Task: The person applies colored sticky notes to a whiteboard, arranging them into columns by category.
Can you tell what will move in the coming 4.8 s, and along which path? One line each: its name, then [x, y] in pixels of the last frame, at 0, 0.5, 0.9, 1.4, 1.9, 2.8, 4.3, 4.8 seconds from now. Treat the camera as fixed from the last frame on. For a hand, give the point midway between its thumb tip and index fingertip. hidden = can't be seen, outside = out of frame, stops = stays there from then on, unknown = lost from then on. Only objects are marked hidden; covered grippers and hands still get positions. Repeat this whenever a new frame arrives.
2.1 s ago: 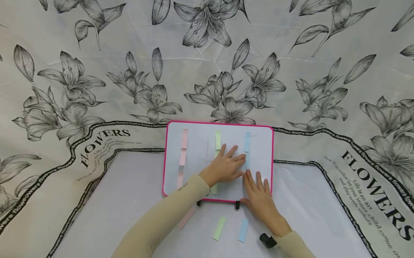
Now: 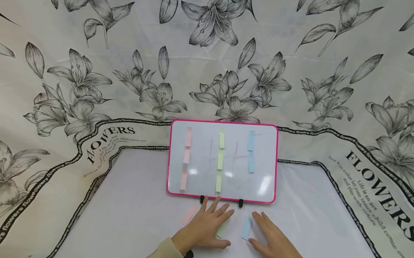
blue sticky note: [246, 228] [246, 228] [246, 228] [246, 228] [246, 228] [246, 229] [250, 220] [253, 211]
left hand: [239, 225] [229, 221] [222, 219] [224, 219] [225, 219] [233, 230] [248, 245] [247, 245]
right hand: [256, 225] [253, 228] [252, 231] [248, 230] [250, 228] [252, 227] [260, 215] [265, 206]

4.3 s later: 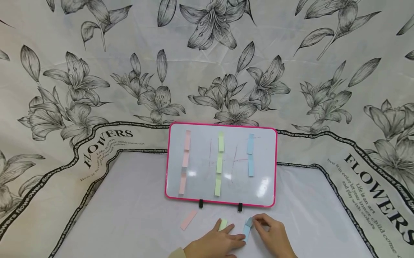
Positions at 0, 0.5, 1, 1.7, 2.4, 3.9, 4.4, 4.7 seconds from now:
blue sticky note: [249, 224] [253, 215] [263, 200] [254, 187] [253, 182] [251, 189] stops
left hand: [248, 250] [246, 250] [245, 249] [244, 249] [244, 250] [246, 226] [241, 196] [247, 191]
right hand: [259, 219] [264, 209] [273, 200] [265, 187] [264, 184] [260, 194] [257, 196] [254, 202]

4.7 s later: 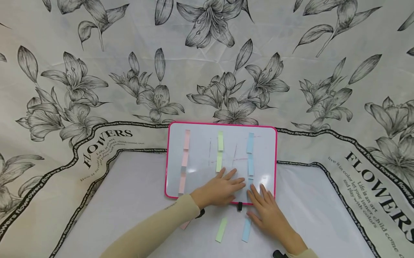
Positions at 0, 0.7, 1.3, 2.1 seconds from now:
left hand: [246, 190] [252, 189] [255, 191] [257, 193]

